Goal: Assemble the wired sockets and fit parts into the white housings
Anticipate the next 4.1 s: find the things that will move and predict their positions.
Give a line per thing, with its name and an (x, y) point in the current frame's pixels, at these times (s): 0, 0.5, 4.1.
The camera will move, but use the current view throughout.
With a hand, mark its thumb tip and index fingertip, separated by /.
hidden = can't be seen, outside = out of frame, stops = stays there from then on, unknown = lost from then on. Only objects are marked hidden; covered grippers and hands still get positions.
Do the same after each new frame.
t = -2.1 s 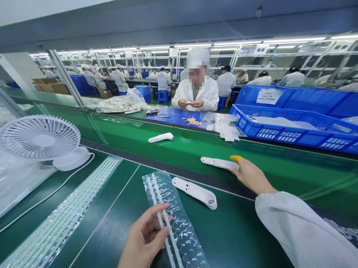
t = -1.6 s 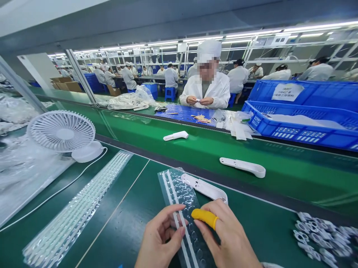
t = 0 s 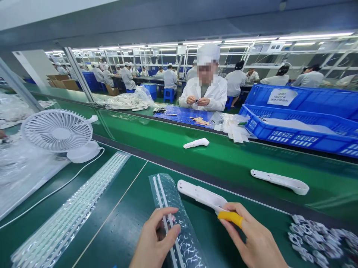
white plastic housing: (202, 197) (205, 230) (274, 178)
white plastic housing: (196, 143) (196, 143) (217, 178)
clear sheet of round films: (175, 222) (180, 224) (179, 210)
left hand: (179, 220)/(178, 209) (188, 237)/(186, 217) (183, 220)/(181, 208)

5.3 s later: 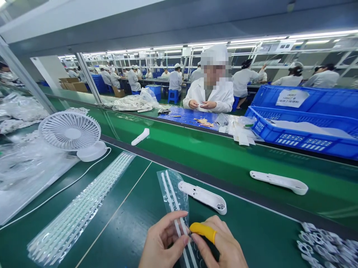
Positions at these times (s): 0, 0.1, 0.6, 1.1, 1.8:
white plastic housing: (202, 197) (202, 197) (202, 195) (208, 223) (210, 237)
left hand: (192, 233)/(188, 214) (191, 234)/(189, 215) (177, 220)/(183, 213) (188, 229)/(184, 209) (195, 242)/(192, 223)

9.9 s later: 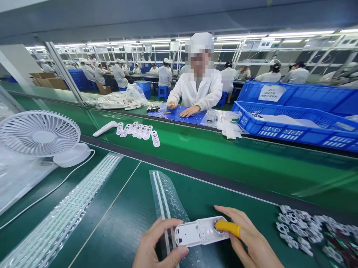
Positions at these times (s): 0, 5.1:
white plastic housing: (202, 232) (241, 169)
right hand: (229, 228)/(215, 217) (213, 197)/(207, 193)

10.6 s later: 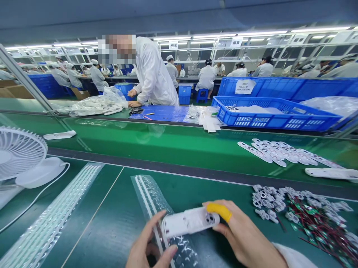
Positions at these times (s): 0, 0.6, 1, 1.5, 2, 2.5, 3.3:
white plastic housing: (190, 222) (200, 156) stops
small grey socket: hidden hidden (268, 214) (256, 243) (246, 224) (245, 238) (243, 266)
left hand: (170, 238)/(163, 211) (177, 236)/(187, 230) (265, 240)/(281, 223) (255, 246)/(266, 241) (257, 231)/(258, 232) (266, 244)/(290, 262) outside
right hand: (219, 217)/(205, 205) (225, 164)/(224, 160) outside/(348, 254) (336, 258)/(306, 248) outside outside/(173, 250) outside

